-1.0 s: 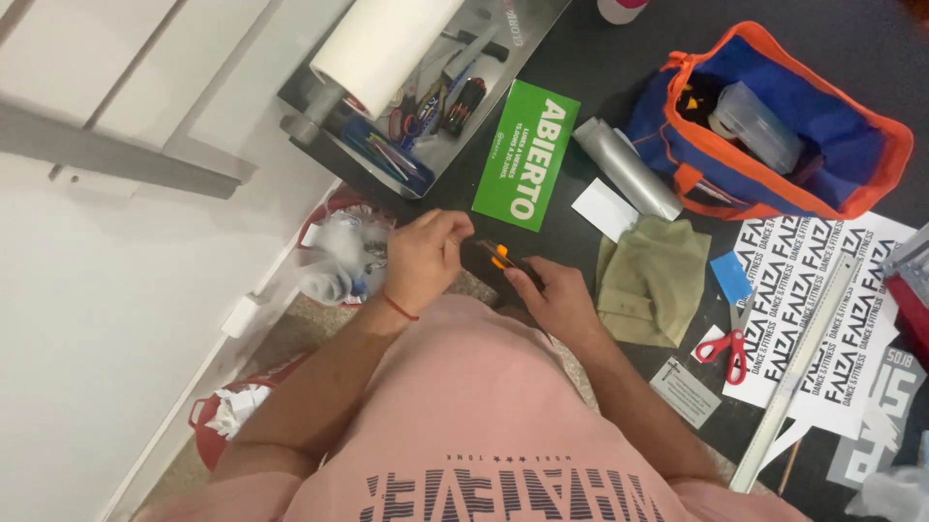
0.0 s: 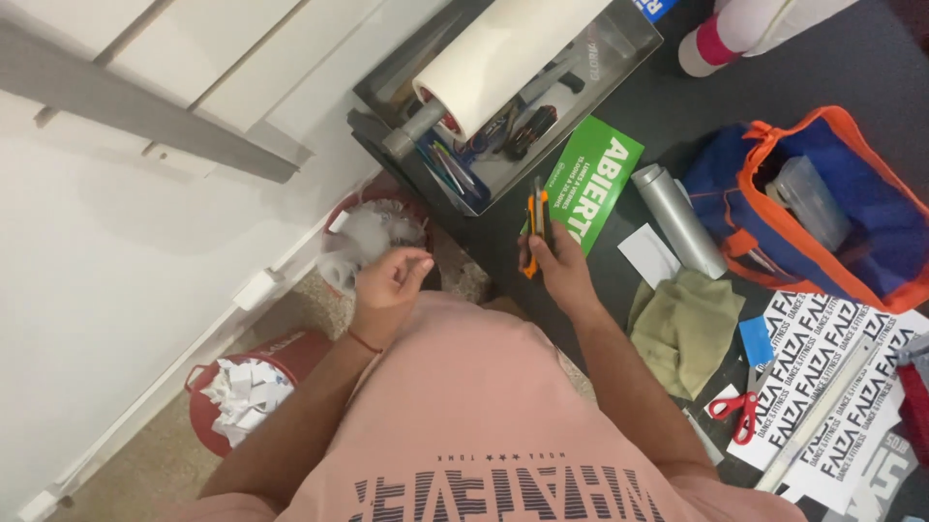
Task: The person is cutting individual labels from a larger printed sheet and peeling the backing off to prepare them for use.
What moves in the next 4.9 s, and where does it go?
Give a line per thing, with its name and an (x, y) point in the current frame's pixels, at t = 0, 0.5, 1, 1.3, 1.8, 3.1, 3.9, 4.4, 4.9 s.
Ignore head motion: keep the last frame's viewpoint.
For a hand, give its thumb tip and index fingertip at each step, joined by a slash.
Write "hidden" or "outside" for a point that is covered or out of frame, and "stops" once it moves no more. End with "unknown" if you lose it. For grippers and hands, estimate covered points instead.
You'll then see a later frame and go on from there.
orange and black utility knife: (536, 225) (490, 146) stops
silver vinyl roll: (678, 219) (678, 219) (678, 219) (678, 219) (678, 219) (726, 356) (696, 324) stops
white rectangular backing paper: (649, 255) (649, 255) (649, 255) (649, 255) (649, 255) (668, 261) (686, 347) (668, 403) (706, 504)
clear plastic film scrap: (433, 273) (418, 271) (398, 268) (415, 285) hidden hidden hidden hidden hidden
green ABIERTO sign: (589, 181) (589, 181) (589, 181) (589, 181) (584, 182) (567, 190) stops
left hand: (427, 259)/(427, 255) (402, 263)/(407, 237) (353, 265)/(357, 252) (410, 273)/(404, 247) (346, 243)/(334, 228) (639, 266)/(665, 251) (672, 334)/(678, 324) (705, 380)/(705, 385) (746, 516)/outside
right hand: (534, 234)/(523, 238) (493, 181)/(494, 160) (418, 250)/(416, 241) (402, 266)/(391, 264) (541, 239)/(573, 217) (732, 377)/(707, 332) (685, 366)/(750, 332) (678, 416)/(647, 404) (692, 490)/(697, 471)

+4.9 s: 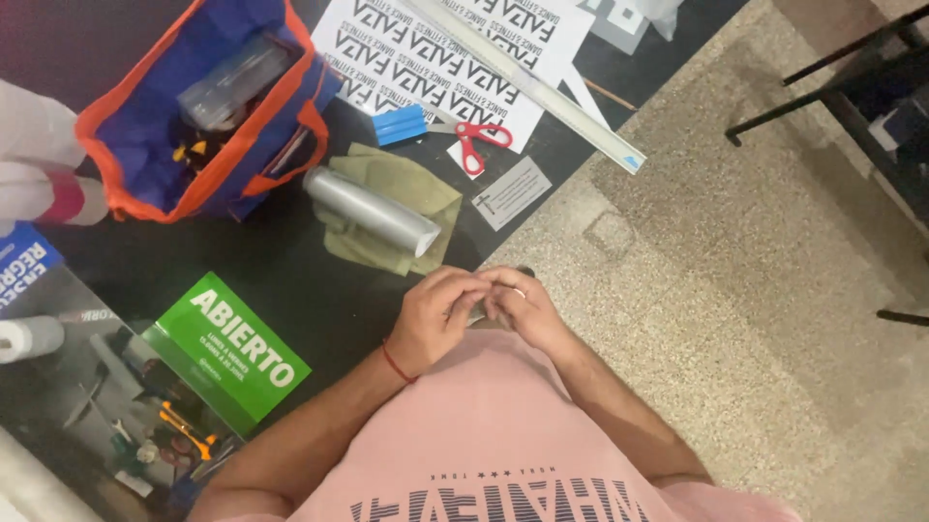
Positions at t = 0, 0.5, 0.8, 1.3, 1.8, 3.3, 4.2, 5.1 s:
white rectangular backing paper: (493, 294) (638, 192) (600, 93) (624, 54) (690, 147) (443, 408) hidden hidden
long white paper strip: (584, 96) (584, 96) (578, 79) (609, 53) (644, 123) (459, 410) hidden hidden
left hand: (481, 288)/(489, 287) (596, 217)/(594, 225) (577, 206)/(571, 222) (511, 184)/(521, 172) (694, 130)/(674, 49) (454, 421)/(433, 400) outside outside
right hand: (495, 285)/(476, 278) (624, 183)/(618, 174) (601, 91)/(603, 88) (617, 50)/(620, 46) (660, 146)/(665, 138) (486, 477)/(405, 409) outside outside

